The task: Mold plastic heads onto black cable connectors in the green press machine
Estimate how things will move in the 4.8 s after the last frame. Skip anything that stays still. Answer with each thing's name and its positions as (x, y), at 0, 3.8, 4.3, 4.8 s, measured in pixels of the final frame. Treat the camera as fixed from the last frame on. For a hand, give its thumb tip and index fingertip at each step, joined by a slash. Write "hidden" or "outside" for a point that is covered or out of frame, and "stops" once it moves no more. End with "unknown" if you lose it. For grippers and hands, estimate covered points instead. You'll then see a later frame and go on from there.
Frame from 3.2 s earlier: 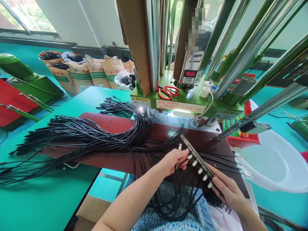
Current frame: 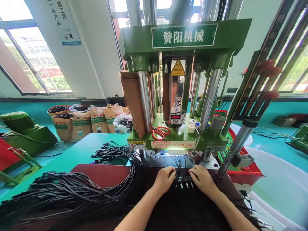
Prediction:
slotted metal connector bar: (184, 179) (180, 180) stops
slotted metal connector bar: hidden (179, 150) (182, 166) (178, 167)
bunch of black cables with connectors: (184, 192) (180, 201) stops
bunch of black cables with connectors: (179, 164) (134, 219) (110, 159) hidden
left hand: (175, 172)/(177, 175) (155, 208)/(157, 219) (109, 152)/(103, 153) (154, 186)/(153, 186)
right hand: (191, 172)/(189, 173) (195, 148)/(196, 149) (199, 169)/(197, 167) (204, 180)/(195, 178)

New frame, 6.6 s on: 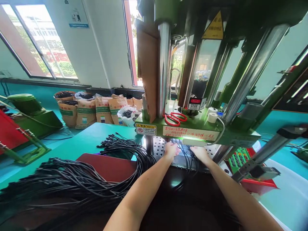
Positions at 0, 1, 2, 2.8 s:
left hand: (177, 144)/(178, 145) (177, 144)/(179, 144) (183, 143)/(185, 142) (179, 144)/(178, 141)

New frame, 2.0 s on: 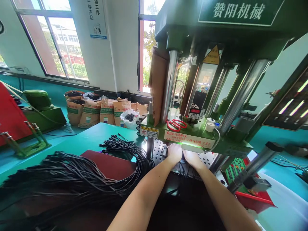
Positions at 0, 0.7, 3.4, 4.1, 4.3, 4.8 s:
bunch of black cables with connectors: (183, 168) (183, 167) (183, 181) stops
left hand: (181, 149)/(183, 149) (177, 149)/(177, 147) outside/(109, 227) outside/(110, 227) outside/(110, 228) outside

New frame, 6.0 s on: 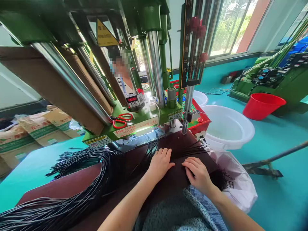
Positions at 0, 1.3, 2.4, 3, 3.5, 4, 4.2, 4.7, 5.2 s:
slotted metal connector bar: hidden hidden hidden (167, 148) (174, 150) (173, 150) (176, 149) (172, 151) (169, 153)
bunch of black cables with connectors: (193, 151) (175, 199) (167, 180) (161, 181) (172, 179) (171, 179) (163, 177) (170, 179) (170, 182)
left hand: (172, 162)/(171, 152) (191, 199)/(186, 186) (169, 162)/(173, 168) (164, 162)/(165, 168) (183, 162)/(179, 169) (176, 160)/(175, 167) (165, 155)/(166, 162) (178, 161)/(174, 167) (178, 166)/(173, 168)
right hand: (188, 168)/(182, 166) (169, 190)/(157, 187) (162, 148)/(156, 151) (177, 155)/(173, 156) (181, 155)/(176, 151) (180, 158)/(176, 153) (182, 156)/(178, 149) (181, 158)/(176, 152) (179, 161)/(174, 154)

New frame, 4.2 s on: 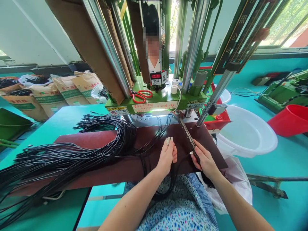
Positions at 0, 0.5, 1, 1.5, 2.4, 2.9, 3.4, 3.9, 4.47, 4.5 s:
slotted metal connector bar: (189, 138) (184, 139) (181, 140) (184, 137) (181, 140) (182, 143) (180, 142) (179, 143) stops
bunch of black cables with connectors: (171, 158) (178, 162) (177, 165) (168, 159) (176, 160) (175, 162) (174, 162) stops
left hand: (177, 140)/(176, 147) (190, 149)/(183, 153) (189, 154)/(182, 154) (168, 141)/(170, 143) (174, 141)/(176, 147) (175, 145)/(176, 150) (164, 139)/(167, 143) (171, 144)/(169, 149) (167, 140)/(167, 152) (167, 140)/(167, 151)
right hand: (194, 146)/(190, 139) (192, 148)/(187, 141) (190, 150)/(185, 142) (192, 149)/(188, 141) (190, 150)/(185, 143) (190, 151)/(185, 144) stops

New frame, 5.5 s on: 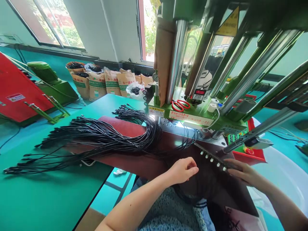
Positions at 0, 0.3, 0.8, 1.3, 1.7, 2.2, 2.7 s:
slotted metal connector bar: (196, 146) (195, 142) (192, 139) stops
bunch of black cables with connectors: (193, 160) (193, 156) (191, 152) stops
left hand: (197, 170)/(196, 171) (186, 166)/(185, 168) (177, 134)/(176, 137) (176, 137)/(175, 138) stops

